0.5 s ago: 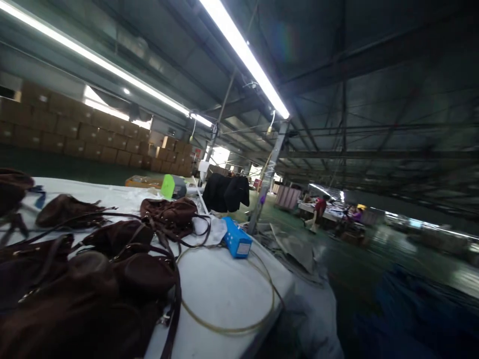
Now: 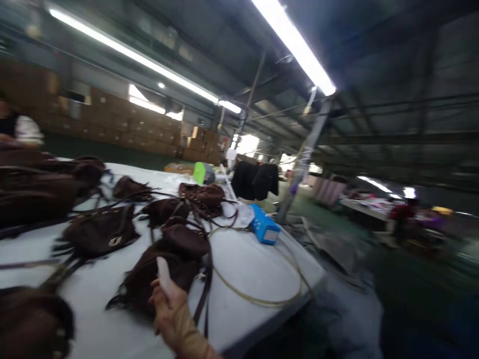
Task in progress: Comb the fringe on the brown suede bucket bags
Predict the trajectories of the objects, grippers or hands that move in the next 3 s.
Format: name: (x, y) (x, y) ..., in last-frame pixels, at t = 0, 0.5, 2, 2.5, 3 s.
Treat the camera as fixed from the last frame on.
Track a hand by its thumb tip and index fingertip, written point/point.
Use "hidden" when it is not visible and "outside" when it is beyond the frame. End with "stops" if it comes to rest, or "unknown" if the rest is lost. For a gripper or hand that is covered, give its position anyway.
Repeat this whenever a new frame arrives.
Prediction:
pale plastic comb: (165, 278) outside hidden outside outside
right hand: (160, 288)/(152, 285) outside outside outside outside

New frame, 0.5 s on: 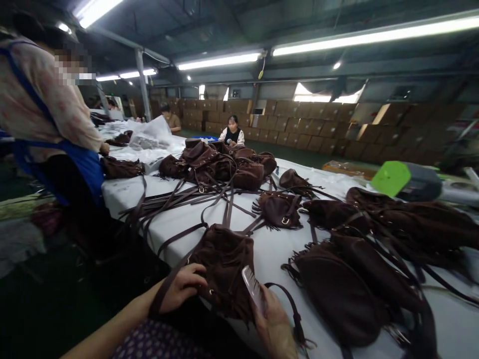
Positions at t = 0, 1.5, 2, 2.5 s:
pale plastic comb: (252, 287) hidden (239, 300) (247, 272)
brown suede fringed bucket bag: (223, 269) (214, 292) (218, 285) (215, 283)
left hand: (201, 282)/(205, 274) (231, 244)/(229, 246) (230, 247)/(228, 245) (233, 249)/(228, 242)
right hand: (257, 298)/(256, 284) (233, 256)/(225, 254) (242, 307)/(240, 309) (254, 278)/(251, 284)

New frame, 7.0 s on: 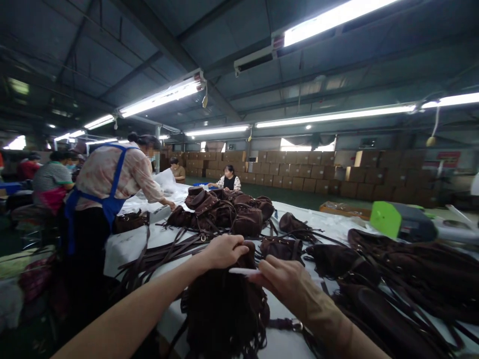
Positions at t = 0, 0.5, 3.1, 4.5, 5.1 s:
pale plastic comb: (246, 272) hidden hidden (238, 293) (235, 291)
brown suede fringed bucket bag: (225, 304) (226, 281) (198, 287) outside outside
left hand: (246, 246)/(240, 251) (235, 234)/(228, 241) (202, 229)/(198, 240) (218, 339)/(212, 312) (209, 302)/(204, 308)

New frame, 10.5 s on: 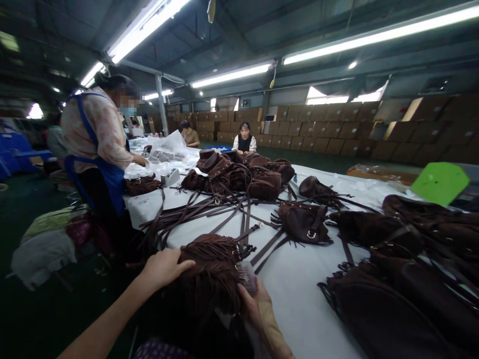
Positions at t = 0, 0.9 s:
brown suede fringed bucket bag: (210, 279) (199, 348)
left hand: (197, 258)/(187, 260) (202, 322)/(204, 313)

